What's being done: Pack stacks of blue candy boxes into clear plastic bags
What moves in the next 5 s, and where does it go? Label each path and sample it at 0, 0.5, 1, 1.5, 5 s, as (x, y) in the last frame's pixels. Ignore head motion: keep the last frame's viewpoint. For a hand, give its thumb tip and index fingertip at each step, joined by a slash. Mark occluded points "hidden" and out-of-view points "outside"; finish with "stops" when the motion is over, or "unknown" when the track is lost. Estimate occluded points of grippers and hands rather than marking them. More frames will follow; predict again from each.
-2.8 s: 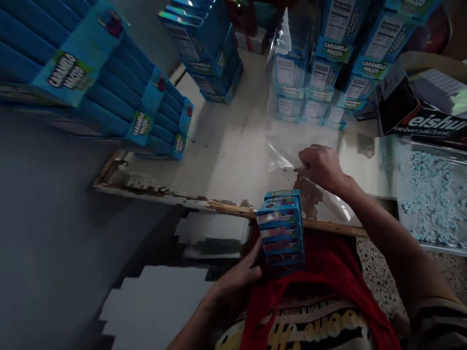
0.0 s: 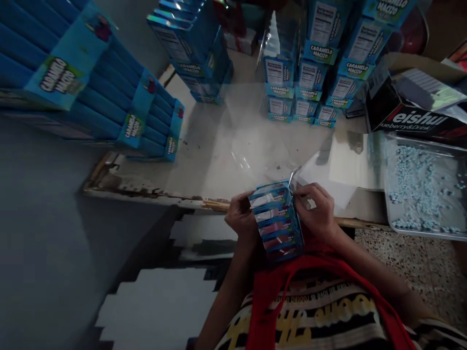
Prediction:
stack of blue candy boxes: (277, 222) (275, 220) (282, 232) (299, 229) (283, 34)
clear plastic bag: (259, 151) (256, 165) (272, 203) (299, 215) (283, 34)
left hand: (258, 196)/(252, 194) (258, 215)/(256, 212) (267, 242)/(269, 244) (273, 230)/(273, 232) unknown
right hand: (299, 193)/(295, 196) (301, 206)/(301, 216) (312, 228)/(316, 239) (315, 227)/(311, 232) (340, 196)/(338, 188)

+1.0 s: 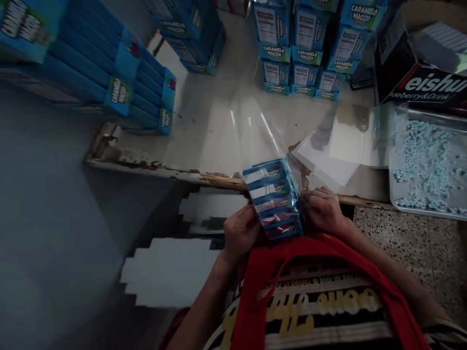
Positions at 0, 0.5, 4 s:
stack of blue candy boxes: (274, 199) (292, 197) outside
clear plastic bag: (263, 170) (291, 184) outside
left hand: (263, 214)/(265, 216) (268, 202)/(268, 204) unknown
right hand: (309, 203)/(312, 213) (311, 201)/(307, 206) (340, 173)/(339, 165)

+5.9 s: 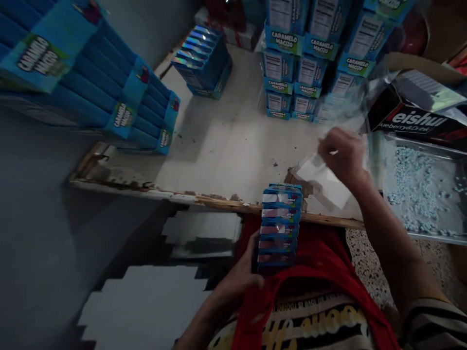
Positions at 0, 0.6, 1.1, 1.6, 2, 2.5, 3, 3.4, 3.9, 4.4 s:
stack of blue candy boxes: (279, 228) (280, 224) (278, 218) (276, 221) (278, 221) (267, 217) (268, 220) (274, 226) (258, 228) (258, 229)
clear plastic bag: (343, 117) (291, 146) (276, 159) (272, 147) (270, 148) (253, 145) (253, 153) (277, 187) (253, 212) (254, 219)
left hand: (263, 281)/(268, 229) (266, 166)/(265, 174) (263, 182)/(260, 185) (250, 187)/(251, 194) (250, 200)/(252, 203) (240, 208)/(240, 209) unknown
right hand: (321, 141)/(329, 152) (292, 174)/(292, 175) (303, 186)/(301, 191) (298, 198)/(294, 199) (302, 212)/(294, 204) (291, 216)/(284, 210) (290, 209)/(284, 206) (302, 235)/(305, 245) (297, 251)/(301, 253) (298, 255)/(308, 261)

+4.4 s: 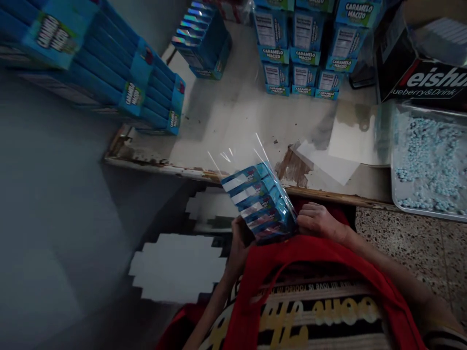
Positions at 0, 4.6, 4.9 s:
stack of blue candy boxes: (202, 41) (258, 176) (276, 193)
right hand: (295, 225)/(305, 232) (326, 173)/(322, 164) (330, 160)/(338, 162)

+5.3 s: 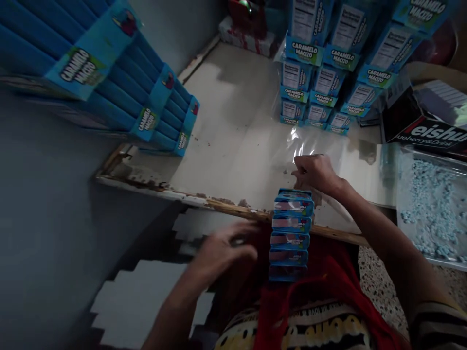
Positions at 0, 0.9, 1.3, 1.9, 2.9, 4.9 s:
clear plastic bag: (310, 156) (296, 171) (292, 162) (296, 169) (284, 169) (292, 200)
left hand: (263, 247)/(259, 226) (277, 181)/(276, 186) (260, 192)/(268, 194) (267, 195)/(270, 197) (267, 211)/(266, 210) unknown
right hand: (297, 172)/(303, 175) (314, 192)/(315, 200) (315, 198)/(307, 199) (314, 209)/(311, 215) (307, 207)/(307, 213) (320, 263)/(314, 258)

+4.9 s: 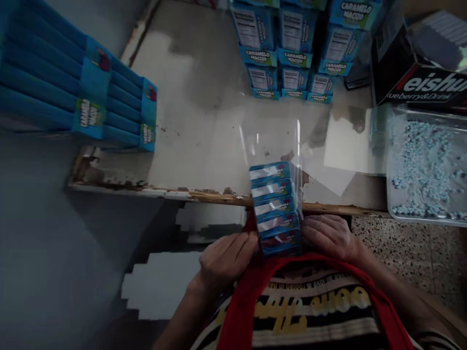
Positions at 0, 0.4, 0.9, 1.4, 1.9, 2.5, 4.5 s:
stack of blue candy boxes: (276, 208) (278, 202) (280, 199) (281, 190) (279, 166) (281, 172) (227, 47)
clear plastic bag: (273, 180) (275, 179) (277, 185) (278, 181) (278, 162) (279, 168) (227, 46)
right hand: (306, 236)/(301, 232) (306, 240)/(303, 235) (306, 233)/(302, 189) (291, 233)/(300, 187) (294, 205)/(305, 177) (296, 207)/(294, 180) (298, 174)/(293, 168)

